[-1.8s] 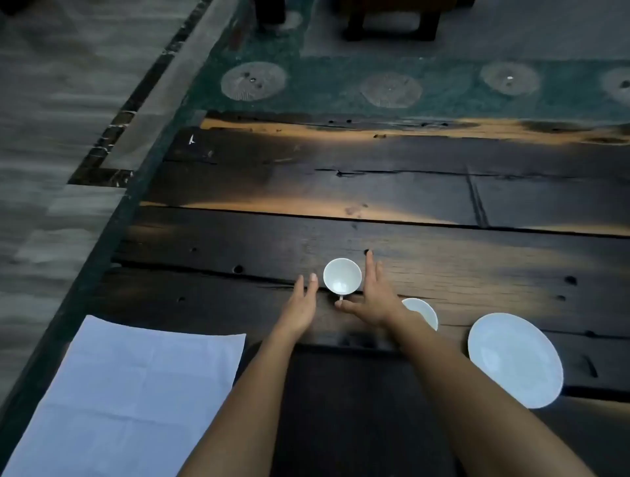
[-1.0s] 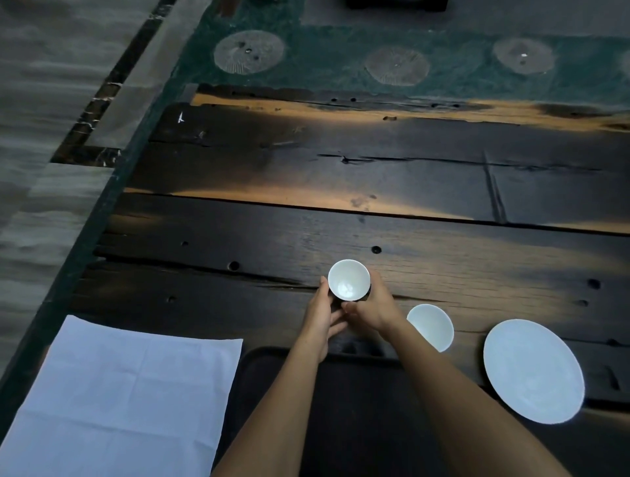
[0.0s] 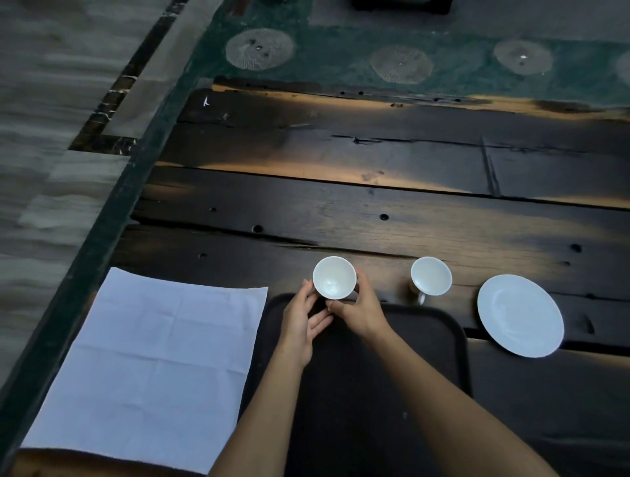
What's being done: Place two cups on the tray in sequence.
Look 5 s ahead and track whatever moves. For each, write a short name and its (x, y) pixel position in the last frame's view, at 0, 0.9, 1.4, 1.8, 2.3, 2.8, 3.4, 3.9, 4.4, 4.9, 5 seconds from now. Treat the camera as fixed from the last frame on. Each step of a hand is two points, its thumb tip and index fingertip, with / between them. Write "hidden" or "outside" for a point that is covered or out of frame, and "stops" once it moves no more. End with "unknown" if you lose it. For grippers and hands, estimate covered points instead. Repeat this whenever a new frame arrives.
white cup with handle: (335, 278) (297, 330) (292, 328) (291, 324) stops
white cup with handle: (430, 278) (430, 278) (430, 278) (430, 278) (430, 278) (430, 278) (430, 278) (428, 277) (432, 275) (444, 295) (444, 305)
left hand: (309, 282)/(320, 280) (273, 340)/(278, 336) (270, 340)/(276, 335) (271, 332)/(275, 331) (263, 337)/(265, 329) (301, 312)/(312, 314) (394, 284)/(397, 289) (419, 267)/(421, 270) (424, 267)/(418, 269) (430, 292)/(434, 291) (430, 303)/(435, 303)
right hand: (331, 306)/(343, 271) (292, 362)/(305, 321) (288, 359)/(303, 318) (285, 354)/(300, 313) (278, 356)/(324, 313) (373, 331)/(413, 303) (427, 310)/(456, 278) (422, 296)/(439, 269) (430, 299)/(441, 268) (442, 322)/(454, 286) (442, 334)/(455, 296)

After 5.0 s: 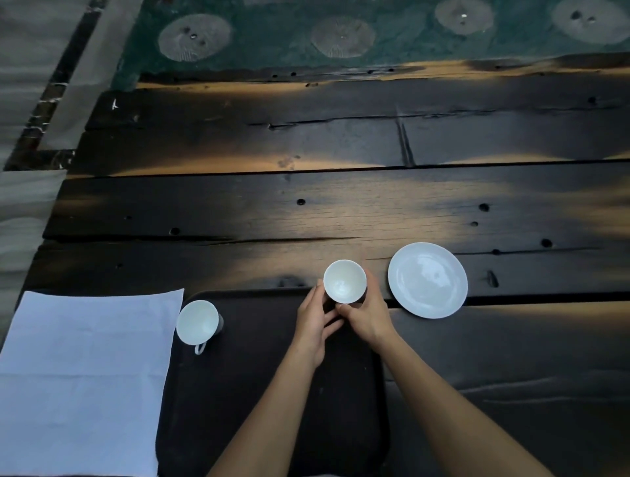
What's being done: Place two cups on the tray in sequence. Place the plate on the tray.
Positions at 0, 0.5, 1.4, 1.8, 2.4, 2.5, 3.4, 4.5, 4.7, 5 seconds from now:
white cup with handle: (345, 282) (344, 325) (346, 315) stops
small white plate: (427, 280) (427, 280) (427, 280) (427, 280) (427, 280) (427, 280) (430, 281) (445, 310) (442, 330) (416, 387)
left hand: (324, 283)/(332, 282) (324, 329)/(329, 325) (330, 330)/(333, 312) (331, 327)/(334, 308) (330, 350)/(324, 335) (326, 359)/(329, 349) (413, 283)/(403, 272) (415, 318)/(406, 313) (409, 342)/(400, 336) (373, 398)/(368, 391)
right hand: (340, 311)/(352, 272) (341, 355)/(352, 315) (343, 345)/(353, 304) (350, 344)/(358, 300) (346, 353)/(383, 309) (353, 362)/(390, 320) (455, 312)/(471, 292) (485, 294)/(484, 295) (484, 316)/(484, 315) (462, 370)/(463, 373)

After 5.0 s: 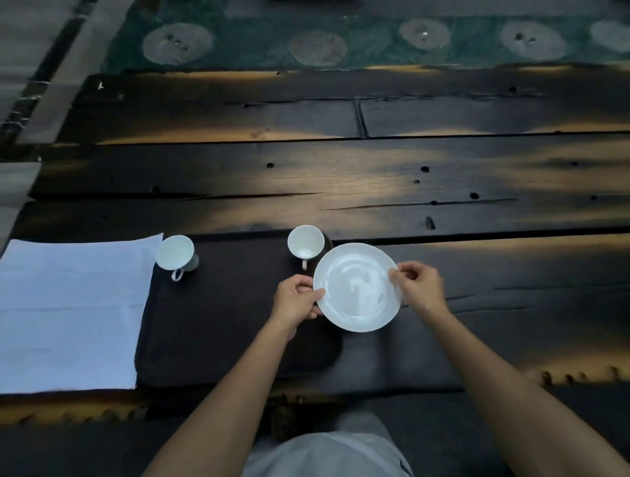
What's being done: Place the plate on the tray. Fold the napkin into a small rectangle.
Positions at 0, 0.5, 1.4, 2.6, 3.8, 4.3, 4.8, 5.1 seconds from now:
small white plate: (357, 287) (304, 336) (295, 328) (296, 327) (297, 319) stops
left hand: (321, 293)/(318, 289) (255, 351)/(259, 340) (256, 337)/(254, 327) (265, 360)/(260, 343) (54, 405)/(57, 391) outside outside (18, 340)/(11, 306)
right hand: (393, 272)/(394, 272) (344, 335)/(338, 325) (325, 323)/(328, 310) (334, 315)/(329, 312) (150, 335)/(159, 306) (98, 323)/(110, 301) (98, 315)/(112, 291) (82, 326)/(103, 292)

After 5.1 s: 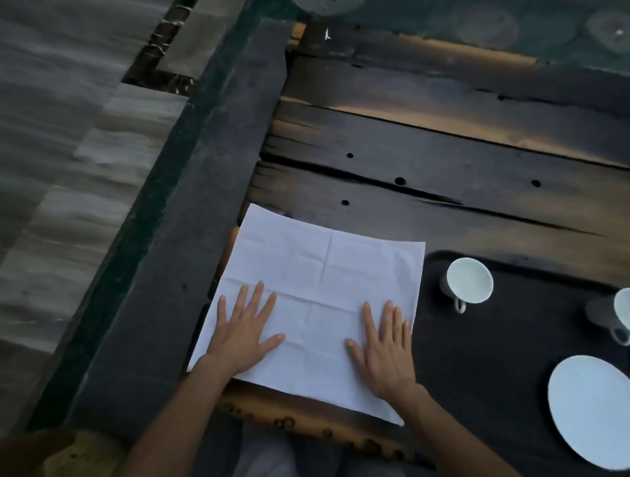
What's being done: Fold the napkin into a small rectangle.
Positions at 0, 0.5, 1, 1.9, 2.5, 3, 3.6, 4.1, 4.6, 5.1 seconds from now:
white cloth napkin: (313, 305) (310, 287) (309, 288) (294, 286) (298, 285) (302, 288) (301, 308) (312, 269) (313, 263) (313, 263)
left hand: (281, 332)/(270, 289) (266, 309)/(259, 270) (238, 268)/(223, 246) (209, 262)/(215, 246) (199, 264)/(209, 248) (173, 247)/(182, 239) (202, 245)/(207, 242) (238, 210)/(237, 212) (311, 257)/(315, 230) (264, 247)/(263, 222)
right hand: (351, 337)/(372, 302) (341, 310)/(362, 280) (354, 300)/(386, 278) (384, 297)/(392, 282) (405, 306)/(410, 292) unknown

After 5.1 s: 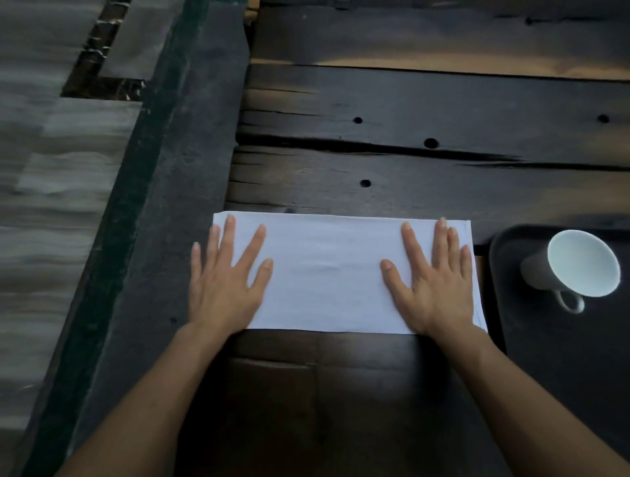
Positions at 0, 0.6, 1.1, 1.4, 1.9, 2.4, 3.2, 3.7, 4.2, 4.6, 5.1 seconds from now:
white cloth napkin: (337, 273) (337, 273) (337, 273) (337, 272) (345, 279) (356, 294) (348, 293) stops
left hand: (266, 262)/(258, 227) (309, 276)/(307, 239) (280, 271)/(259, 233) (308, 265)/(285, 226) (307, 252)/(289, 212) (334, 238)/(307, 202) (363, 243)/(368, 205) (360, 241)/(362, 203) (338, 289)/(337, 250) (317, 303)/(302, 261) (310, 267)/(304, 276)
right hand: (389, 262)/(409, 225) (386, 271)/(394, 235) (393, 271)/(411, 232) (387, 262)/(404, 221) (399, 293)/(428, 257) (377, 351)/(384, 295) (320, 372)/(339, 320) (325, 378)/(341, 324) (349, 332)/(362, 287) (371, 308)/(394, 265) (399, 275)/(405, 288)

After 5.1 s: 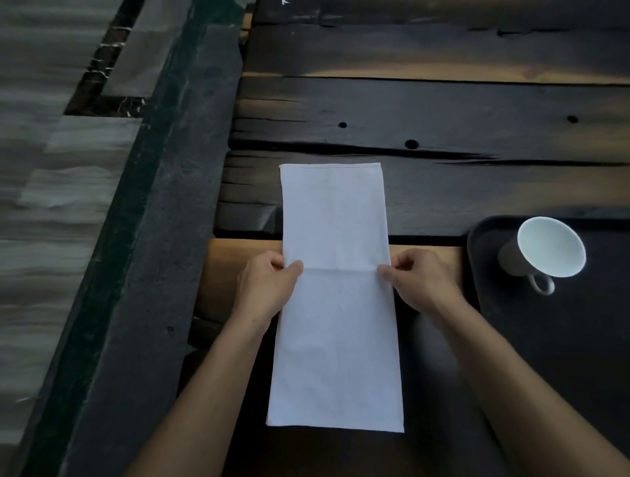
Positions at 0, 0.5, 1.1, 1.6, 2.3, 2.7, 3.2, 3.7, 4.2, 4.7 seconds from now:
white cloth napkin: (336, 283) (342, 281) (347, 275) (407, 246) (356, 319) (345, 269) stops
left hand: (297, 260)/(292, 268) (301, 277)/(301, 252) (285, 237)/(290, 220) (268, 202)/(280, 188) (299, 256)/(298, 246) (303, 204)/(299, 199) (334, 240)/(324, 208) (339, 284)/(327, 248) (338, 286)/(322, 246) (334, 242)/(322, 209)
right hand: (382, 265)/(388, 278) (388, 274)/(387, 253) (418, 229)/(414, 216) (578, 193)/(546, 171) (420, 244)/(414, 240) (396, 204)/(393, 202) (354, 240)/(363, 208) (352, 275)/(366, 236) (358, 288)/(371, 250) (357, 254)/(373, 217)

